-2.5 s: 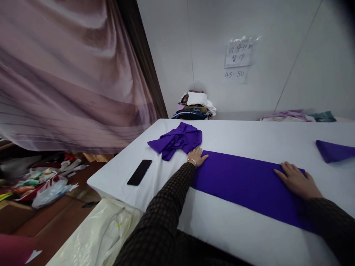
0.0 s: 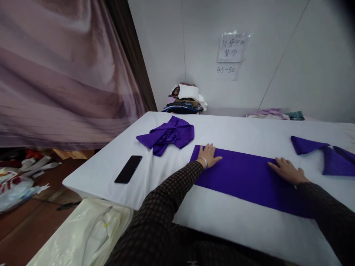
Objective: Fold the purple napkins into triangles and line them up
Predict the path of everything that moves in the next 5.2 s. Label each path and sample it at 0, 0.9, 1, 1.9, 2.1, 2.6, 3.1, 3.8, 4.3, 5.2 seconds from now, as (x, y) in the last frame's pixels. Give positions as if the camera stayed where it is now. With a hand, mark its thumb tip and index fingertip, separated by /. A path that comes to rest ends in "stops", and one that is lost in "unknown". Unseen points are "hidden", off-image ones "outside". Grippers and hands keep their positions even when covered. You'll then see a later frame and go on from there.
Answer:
flat purple napkin: (246, 176) (246, 176) (246, 176) (224, 168) (220, 168) (224, 165) (227, 166) (228, 165) (227, 164) (233, 160)
left hand: (221, 156)/(214, 147) (224, 157)/(219, 150) (220, 152)/(217, 147) (197, 148)/(195, 149) (191, 150)/(189, 151) (193, 158)/(189, 161) (193, 159)/(191, 158) (196, 157)/(196, 151) (197, 157)/(199, 155) (200, 162)/(205, 158)
right hand: (268, 162)/(269, 159) (300, 173)/(297, 171) unknown

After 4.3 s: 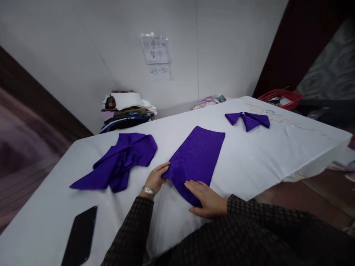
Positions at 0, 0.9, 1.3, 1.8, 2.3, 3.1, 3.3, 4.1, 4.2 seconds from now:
flat purple napkin: (197, 159) (201, 154) (209, 168) (209, 155) (205, 154) stops
left hand: (170, 167)/(170, 164) (174, 171)/(177, 164) (188, 195)/(189, 197) (192, 144)/(190, 146) (187, 144)/(188, 147) (186, 143)/(186, 144) stops
right hand: (192, 213)/(184, 186) (210, 183)/(196, 165) (240, 191)/(217, 184) (221, 142)/(214, 139) (214, 140)/(210, 136) (213, 136)/(210, 132) (213, 137)/(210, 132) (214, 137)/(212, 132) (215, 136)/(213, 131)

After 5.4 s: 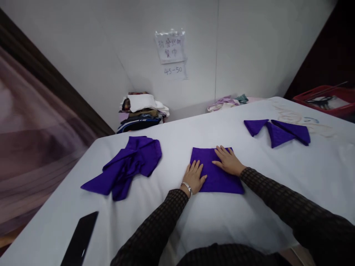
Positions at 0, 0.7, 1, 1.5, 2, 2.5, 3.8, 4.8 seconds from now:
flat purple napkin: (215, 169) (215, 169) (215, 169) (215, 169) (212, 167) (206, 174) (207, 176) (209, 175)
left hand: (206, 175)/(203, 164) (211, 188)/(207, 173) (212, 188)/(207, 172) (206, 187)/(203, 173) (204, 190)/(211, 184) (184, 189)/(193, 179) (185, 177)/(184, 168) (180, 170)/(179, 167)
right hand: (213, 162)/(213, 151) (192, 163)/(190, 154) (193, 160)/(192, 152) (215, 202)/(211, 182) (238, 195)/(225, 185) (209, 211)/(200, 205) (180, 172)/(180, 161) (202, 152)/(199, 152)

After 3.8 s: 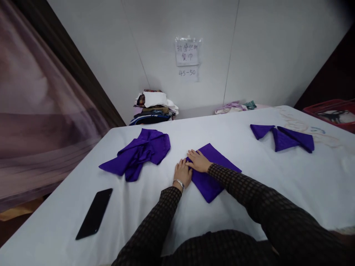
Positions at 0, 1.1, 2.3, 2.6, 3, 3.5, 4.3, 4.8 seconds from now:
flat purple napkin: (211, 170) (212, 170) (202, 129) (207, 158) (209, 169) stops
left hand: (190, 169)/(189, 161) (186, 162)/(185, 160) (182, 129)/(185, 127) (194, 175)/(197, 174) (194, 192)/(198, 189) (198, 179)/(198, 175) (198, 162)/(192, 154) (198, 162)/(191, 154)
right hand: (186, 163)/(186, 155) (207, 148)/(204, 149) (224, 119)/(222, 120) (233, 164)/(229, 166) (236, 183)/(230, 182) (237, 187)/(230, 185) (208, 172)/(203, 163) (204, 161)/(204, 151)

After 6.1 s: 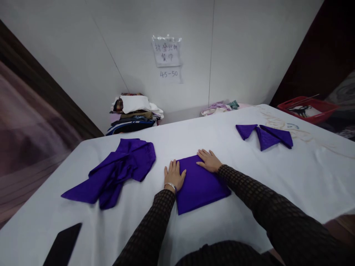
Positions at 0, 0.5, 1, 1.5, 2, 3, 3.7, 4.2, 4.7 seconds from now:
left hand: (184, 170)/(178, 162) (184, 170)/(179, 162) (190, 192)/(187, 181) (188, 213)/(188, 206) (186, 211)/(188, 209) (195, 208)/(196, 205) (192, 208)/(192, 207) (191, 209)/(191, 209) (199, 209)/(199, 199)
right hand: (197, 163)/(197, 153) (197, 184)/(193, 168) (220, 211)/(210, 193) (223, 199)/(216, 194) (219, 200)/(214, 198) (224, 207)/(217, 194) (231, 191)/(227, 190) (232, 192)/(227, 193) (216, 204)/(208, 194)

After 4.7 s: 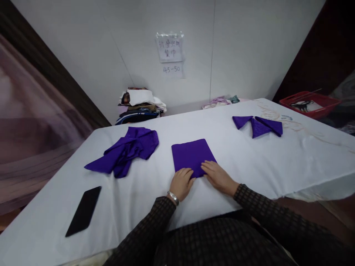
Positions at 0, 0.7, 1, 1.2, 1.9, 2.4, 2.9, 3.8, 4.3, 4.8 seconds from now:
left hand: (193, 180)/(193, 173) (195, 168)/(191, 159) (186, 152)/(179, 147) (186, 153)/(179, 147) (191, 161)/(185, 152) (187, 151)/(180, 146) (184, 151)/(177, 145) (191, 165)/(185, 154) (196, 180)/(191, 166) (201, 186)/(198, 173)
right hand: (206, 176)/(200, 169) (214, 187)/(210, 173) (214, 187)/(209, 173) (214, 187)/(209, 173) (187, 158)/(186, 148) (192, 150)/(192, 143) (195, 148)/(196, 140) (195, 170)/(194, 156) (209, 179)/(204, 165) (205, 188)/(202, 172)

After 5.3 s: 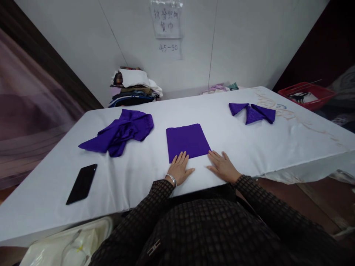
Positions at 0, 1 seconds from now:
left hand: (194, 168)/(189, 155) (184, 172)/(179, 159)
right hand: (208, 167)/(206, 155) (196, 168)/(192, 156)

